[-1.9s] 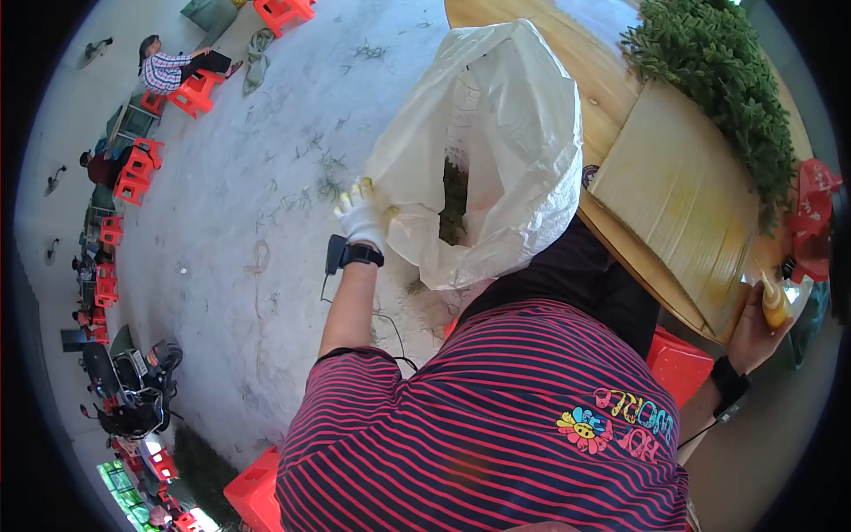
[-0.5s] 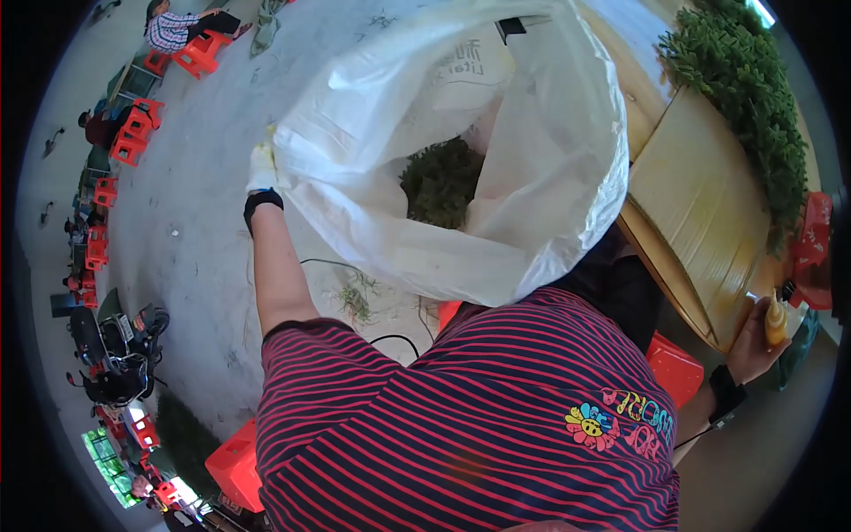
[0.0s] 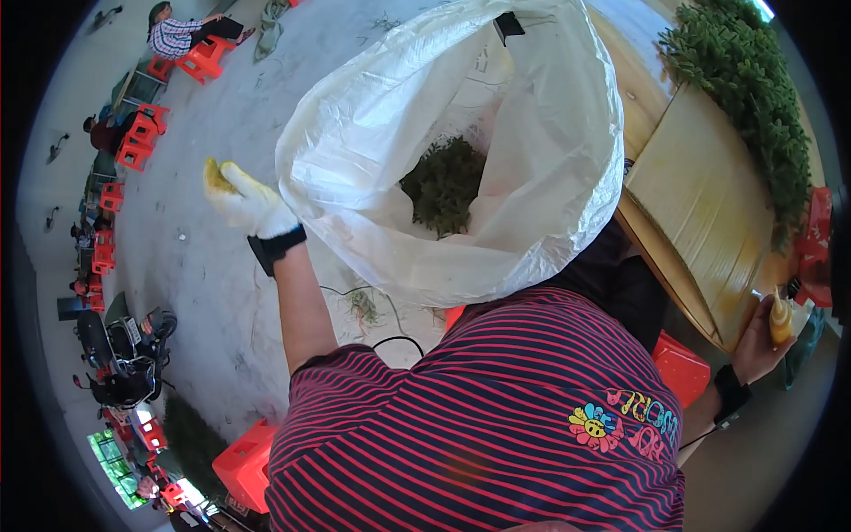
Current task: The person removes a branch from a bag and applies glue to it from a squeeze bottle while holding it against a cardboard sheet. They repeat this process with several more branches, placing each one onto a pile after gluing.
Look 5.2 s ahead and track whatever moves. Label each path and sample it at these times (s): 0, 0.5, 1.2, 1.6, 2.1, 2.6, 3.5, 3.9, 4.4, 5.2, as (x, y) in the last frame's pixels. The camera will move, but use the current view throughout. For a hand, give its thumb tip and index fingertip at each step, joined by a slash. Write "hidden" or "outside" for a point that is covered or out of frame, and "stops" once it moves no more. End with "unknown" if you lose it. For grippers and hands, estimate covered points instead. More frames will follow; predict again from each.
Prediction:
white woven sack: (452, 153) (473, 140) (444, 138) (455, 136) (462, 126) (551, 130) stops
yellow glue squeeze bottle: (781, 319) (779, 321) (779, 320) (778, 318) (775, 321) (768, 322) (757, 315) (759, 318) stops
green artificial pine sprig: hidden hidden hidden hidden hidden hidden (683, 50) (743, 141) (737, 205) (729, 175)
left hand: (231, 161)/(214, 162) (374, 151)/(355, 134) (359, 147)/(341, 115) (534, 240)/(528, 225) (489, 222)/(484, 207) (558, 130)/(568, 109) (671, 46)/(665, 34) (732, 112)/(732, 106) (722, 179)/(734, 173) (706, 161)/(723, 148)
right hand: (789, 336)/(785, 305) (785, 338)/(783, 307) (786, 338)/(783, 305) (783, 337)/(782, 304) (782, 341)/(781, 307) (779, 345)/(781, 316) (770, 338)/(771, 307) (771, 343)/(774, 311) (770, 348)/(774, 318) (770, 349)/(773, 321)

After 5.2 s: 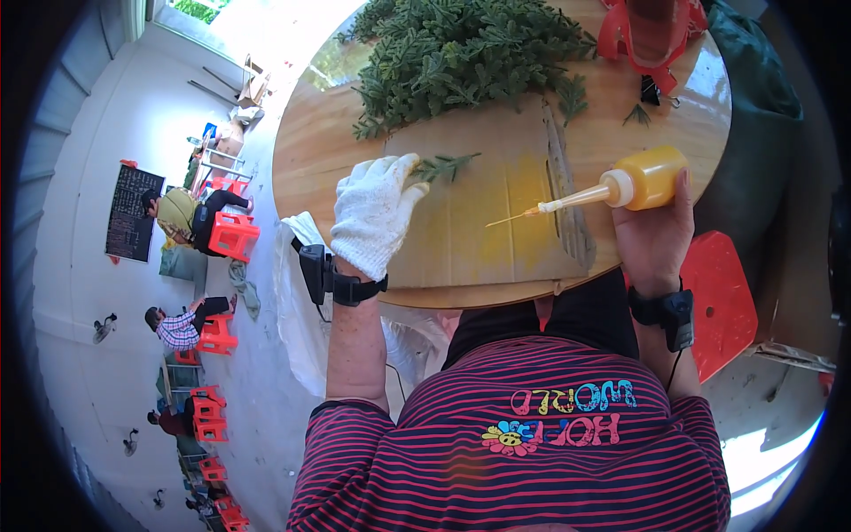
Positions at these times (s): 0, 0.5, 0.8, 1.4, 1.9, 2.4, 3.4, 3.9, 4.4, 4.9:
yellow glue squeeze bottle: (645, 178) (650, 178) (651, 179) (654, 176) (669, 182) (638, 180) (647, 188) (632, 185) (638, 189) (644, 193)
green artificial pine sprig: (443, 168) (481, 180) (486, 182) (497, 180) (507, 186) (509, 187) (513, 188) (514, 189) (517, 192) (520, 194)
left hand: (417, 191)/(417, 163) (444, 190)/(443, 174) (449, 199)/(449, 173) (489, 194)/(473, 165) (499, 206)/(482, 173) unknown
right hand: (689, 176)/(658, 153) (690, 177)/(659, 152) (693, 179)/(663, 152) (695, 178)/(670, 152) (704, 181)/(691, 153) (667, 175)/(671, 152) (669, 185)/(690, 162) (654, 183)/(677, 157) unknown

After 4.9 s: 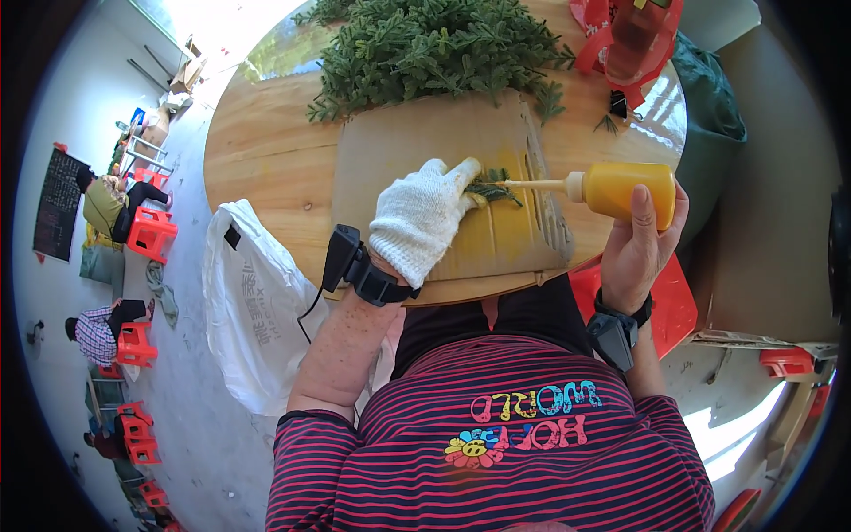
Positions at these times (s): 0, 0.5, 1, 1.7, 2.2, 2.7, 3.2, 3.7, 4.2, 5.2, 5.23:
yellow glue squeeze bottle: (625, 192) (623, 191) (644, 207) (672, 227) (643, 204) (665, 216) (637, 184) (617, 182) (612, 180) hidden hidden
green artificial pine sprig: (489, 189) (491, 184) (492, 186) (492, 185) (493, 187) (490, 187) (342, 170) (317, 178) stops
green artificial pine sprig: hidden hidden hidden hidden hidden hidden hidden hidden (316, 116) (458, 172) (458, 172)
left hand: (474, 199)/(468, 174) (474, 197)/(467, 176) (474, 198)/(465, 179) (474, 198)/(464, 179) (474, 202)/(469, 182) (470, 201)/(465, 180) (324, 181)/(313, 162) (300, 126)/(296, 116) (300, 125)/(302, 114) (433, 173)/(442, 148) (433, 172)/(442, 148)
right hand: (650, 190)/(660, 171) (647, 190)/(658, 171) (668, 207)/(680, 190) (699, 232)/(702, 210) (667, 203)/(678, 183) (690, 222)/(696, 199) (668, 189)/(658, 167) (648, 185)/(633, 163) (645, 182)/(629, 159) unknown

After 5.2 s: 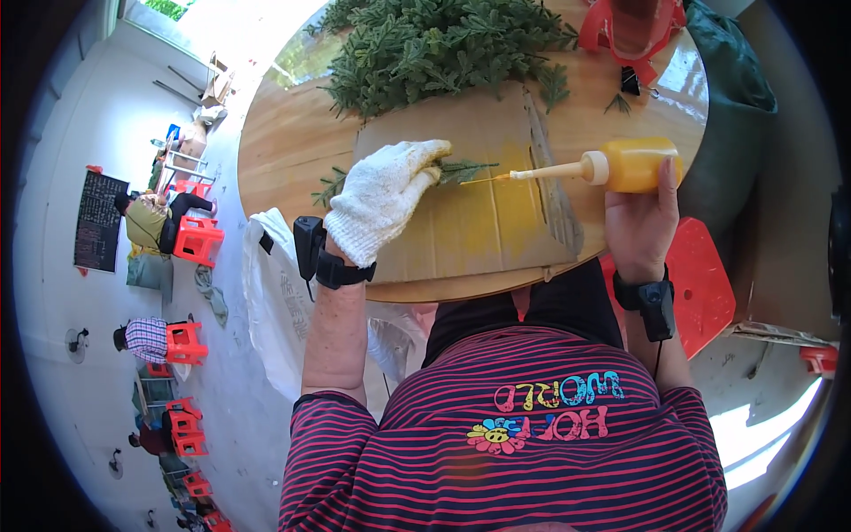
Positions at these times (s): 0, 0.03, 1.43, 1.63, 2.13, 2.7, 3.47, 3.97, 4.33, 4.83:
yellow glue squeeze bottle: hidden hidden (639, 163) (639, 165) (637, 163) (639, 164) (644, 171) (645, 185) (626, 182) (627, 183)
green artificial pine sprig: (457, 170) (458, 170) (462, 188) (459, 184) (452, 193) (469, 190) (485, 197) stops
left hand: (436, 172)/(443, 147) (436, 172)/(442, 147) (464, 199)/(460, 170) (461, 200)/(456, 162) (421, 188)/(409, 164) (458, 200)/(450, 178) (470, 217)/(464, 183) (473, 219)/(466, 181) stops

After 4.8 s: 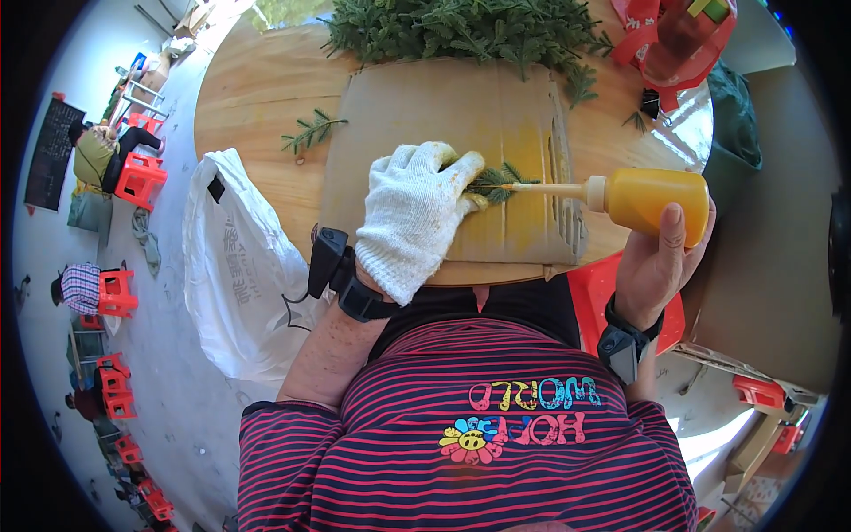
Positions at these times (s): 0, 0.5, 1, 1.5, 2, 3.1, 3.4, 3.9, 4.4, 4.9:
yellow glue squeeze bottle: (652, 203) (661, 206) (675, 208) (678, 205) hidden (636, 182) (639, 182) (629, 184) (652, 185) (656, 184)
green artificial pine sprig: (499, 182) (498, 183) (497, 183) (497, 185) (497, 183) hidden hidden hidden hidden (328, 130)
green artificial pine sprig: hidden hidden hidden hidden hidden hidden hidden (397, 113) (510, 132) (508, 138)
right hand: (683, 209)/(689, 181) (689, 212)/(697, 187) (706, 216)/(703, 192) (711, 214)/(704, 190) unknown

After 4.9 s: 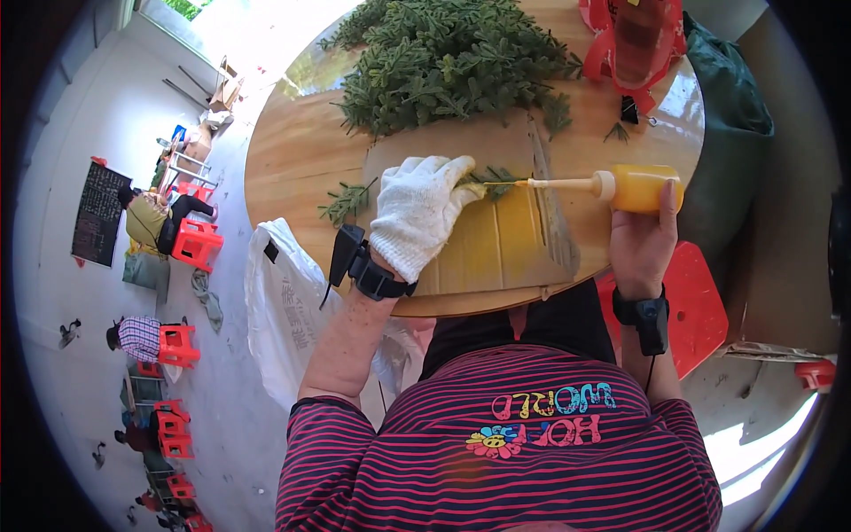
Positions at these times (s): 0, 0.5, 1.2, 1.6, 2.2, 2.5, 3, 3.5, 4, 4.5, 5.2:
yellow glue squeeze bottle: (644, 188) (643, 188) (621, 174) (635, 185) (664, 207) (677, 212) (662, 201) (621, 185) (618, 186) (635, 182) (636, 186)
green artificial pine sprig: (492, 182) (494, 185) (488, 186) (490, 188) (495, 191) (498, 193) (392, 181) (392, 168) stops
green artificial pine sprig: hidden hidden hidden hidden hidden hidden hidden hidden hidden (466, 176) (483, 181)
left hand: (477, 195)/(469, 168) (490, 201)/(479, 175) (490, 203)/(482, 176) (490, 202)/(483, 183) unknown
right hand: (674, 190)/(657, 171) (672, 185)/(667, 167) (645, 169)/(657, 150) (658, 180)/(672, 161) (687, 206)/(701, 185) (700, 212)/(711, 193) (690, 199)/(686, 181) (647, 181)/(641, 168) (644, 182)/(639, 168) (664, 183)/(652, 166) (667, 185)/(651, 168)

